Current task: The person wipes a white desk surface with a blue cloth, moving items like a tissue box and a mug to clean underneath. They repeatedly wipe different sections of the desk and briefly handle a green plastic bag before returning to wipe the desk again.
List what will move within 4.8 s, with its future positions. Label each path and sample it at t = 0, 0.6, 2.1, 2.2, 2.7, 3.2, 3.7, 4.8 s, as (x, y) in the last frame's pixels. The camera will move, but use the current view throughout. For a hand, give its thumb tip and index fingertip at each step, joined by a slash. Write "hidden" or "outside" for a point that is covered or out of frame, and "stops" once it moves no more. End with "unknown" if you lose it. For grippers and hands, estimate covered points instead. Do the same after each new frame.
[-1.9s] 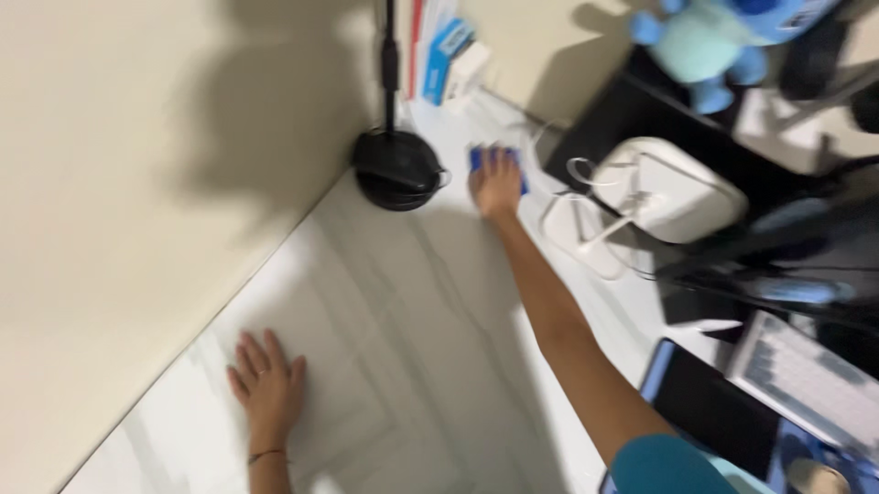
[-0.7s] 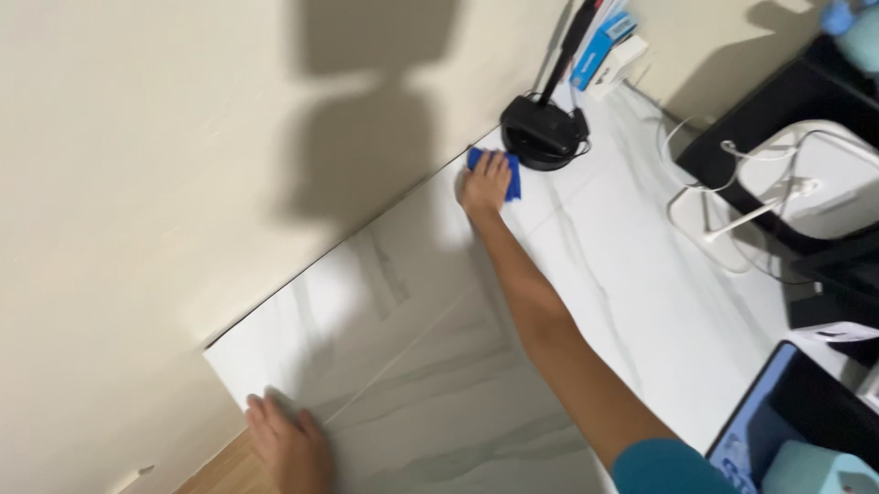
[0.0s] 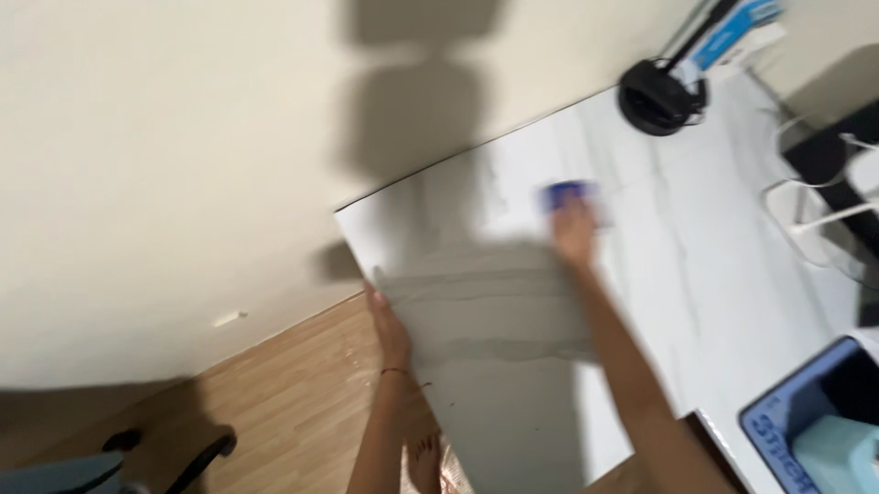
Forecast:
blue cloth: (567, 200) (392, 246) (677, 377) (559, 395) (485, 342) (661, 416) (722, 373) (747, 293)
left hand: (377, 291)/(365, 277) (364, 305)/(356, 288) (414, 343)/(384, 326) (415, 342)/(384, 327) (416, 332)/(387, 317) (421, 339)/(396, 318) (418, 347)/(411, 315) (594, 274)/(594, 238)
right hand: (547, 218)/(557, 198) (384, 275)/(370, 254) (615, 390)/(627, 365) (533, 421)/(536, 392) (464, 356)/(468, 332) (622, 418)/(638, 394) (693, 382)/(716, 364) (726, 299)/(748, 286)

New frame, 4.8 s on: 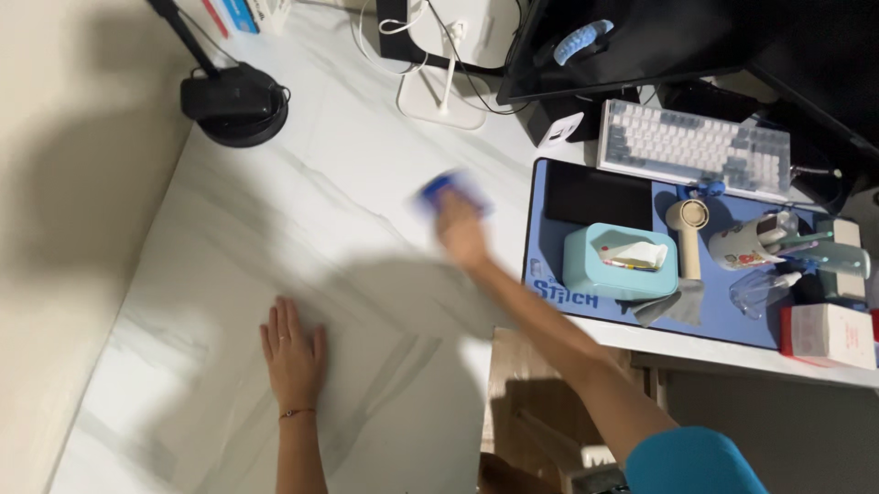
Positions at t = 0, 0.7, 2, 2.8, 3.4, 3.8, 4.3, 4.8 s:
blue cloth: (450, 196) (518, 106) hidden (484, 172) (493, 126) (483, 100) (479, 106) (474, 113)
white desk lamp: (452, 58) (452, 58) (452, 58) (452, 58) (416, 41) (388, 16) (402, 23) (404, 25)
left hand: (320, 325)/(288, 298) (319, 320)/(272, 292) (235, 387)/(260, 372) (420, 117)/(402, 89) (432, 47)/(430, 49) outside (414, 16)/(415, 17) (417, 13)/(417, 13)
right hand: (443, 214)/(446, 190) (506, 89)/(517, 82) outside (459, 188)/(466, 158) (477, 131)/(491, 110) (441, 71)/(449, 60) (325, 241)/(319, 217) (446, 111)/(464, 93)

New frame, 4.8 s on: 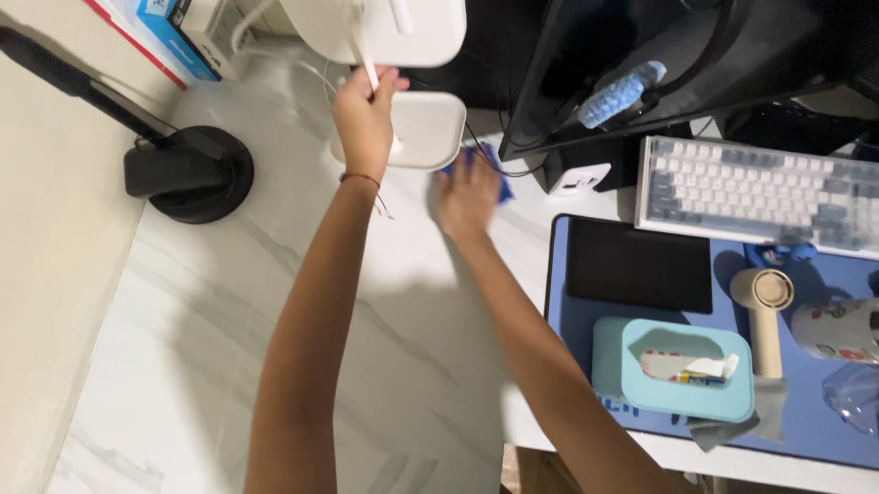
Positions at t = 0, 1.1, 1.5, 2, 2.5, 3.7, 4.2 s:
blue cloth: (477, 173) (319, 268) (248, 484) outside (197, 464) outside outside
white desk lamp: (382, 80) (418, 106) stops
left hand: (391, 71)/(393, 69) (401, 145)/(373, 121) (101, 423)/(90, 394) outside outside outside outside
right hand: (442, 173)/(463, 149) (313, 299)/(306, 260) outside outside outside/(168, 471) outside outside

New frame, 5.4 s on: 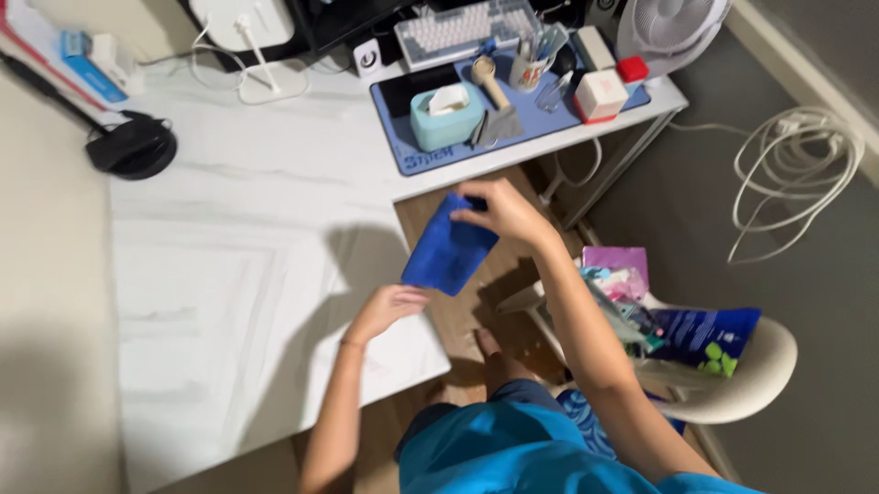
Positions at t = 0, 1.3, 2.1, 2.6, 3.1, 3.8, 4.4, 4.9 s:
blue cloth: (450, 244) (388, 158) (337, 213) (295, 153) (285, 71) (282, 101) (262, 76) (261, 88)
grey cloth: (497, 128) outside (334, 197) (303, 143) (294, 91) (275, 95) (255, 73) (255, 81)
left hand: (424, 301)/(417, 282) (349, 155)/(364, 139) (319, 200)/(327, 181) (274, 141)/(283, 133) (295, 102)/(271, 83) (283, 108)/(270, 92) stops
right hand: (450, 220)/(450, 204) (429, 66)/(404, 58) (352, 197)/(331, 164) (296, 130)/(299, 131) (309, 86)/(290, 72) (280, 80)/(275, 79) (286, 81)/(259, 80) (265, 83)/(255, 88)

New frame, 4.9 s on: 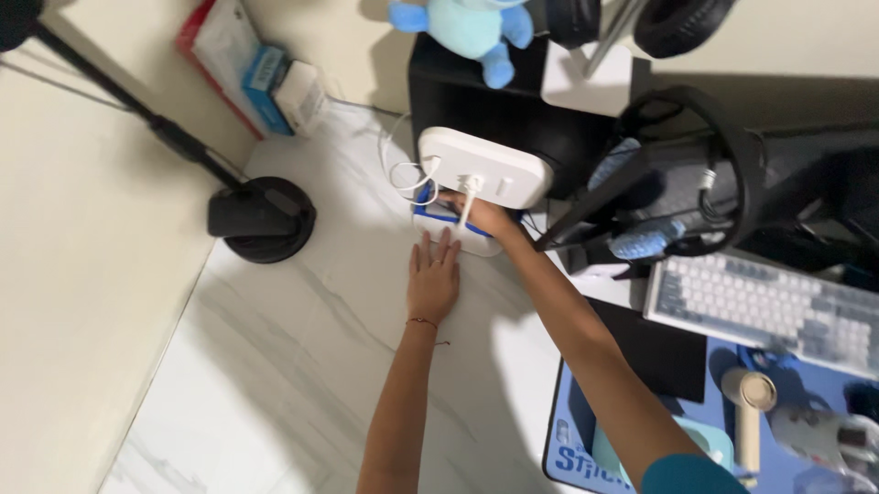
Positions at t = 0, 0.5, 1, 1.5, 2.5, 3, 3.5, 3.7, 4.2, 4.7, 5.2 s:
blue cloth: (446, 213) (448, 213) (470, 228) stops
grey cloth: (445, 202) (448, 203) (479, 216) stops
clear spray bottle: (833, 487) (833, 487) (833, 487) (833, 487) (833, 487) (848, 490) (788, 459) outside outside outside outside
left hand: (456, 266)/(457, 242) (455, 262)/(454, 240) (465, 359)/(461, 337) outside/(453, 469) outside (586, 466)/(590, 439) (552, 436)/(556, 422) (572, 437)/(565, 419) outside outside outside
right hand: (454, 200)/(439, 197) (465, 239)/(470, 210) (492, 381)/(495, 354) (601, 493)/(602, 478) (568, 440)/(575, 414) outside (782, 474)/(841, 491) outside outside outside outside

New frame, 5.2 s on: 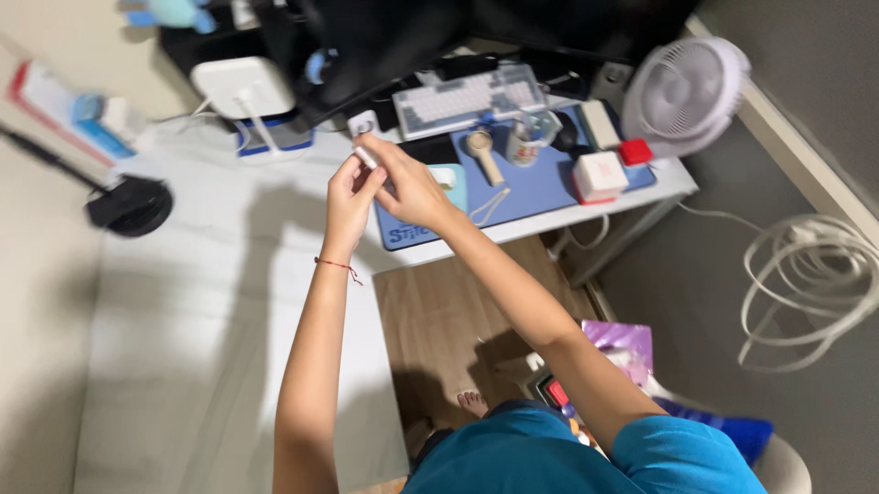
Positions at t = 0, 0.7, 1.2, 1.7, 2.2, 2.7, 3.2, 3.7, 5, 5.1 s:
clear spray bottle: (376, 167) (559, 112) (559, 80) hidden hidden hidden hidden hidden hidden hidden
light blue tissue box: (446, 188) (446, 188) (446, 188) (446, 188) (446, 188) (428, 192) (351, 245) (157, 466) outside outside
left hand: (383, 169)/(383, 154) (486, 162)/(485, 150) (514, 146)/(497, 112) (533, 153)/(523, 126) (495, 129)/(493, 107) (395, 184)/(388, 179) (315, 255)/(309, 247) outside/(124, 483) outside outside
right hand: (373, 182)/(362, 136) (555, 128)/(576, 115) (554, 84)/(553, 71) (544, 127)/(541, 131) (526, 54)/(537, 42) (445, 179)/(457, 170) (374, 211)/(370, 199) (178, 405)/(190, 385) outside/(118, 471) outside/(120, 480)

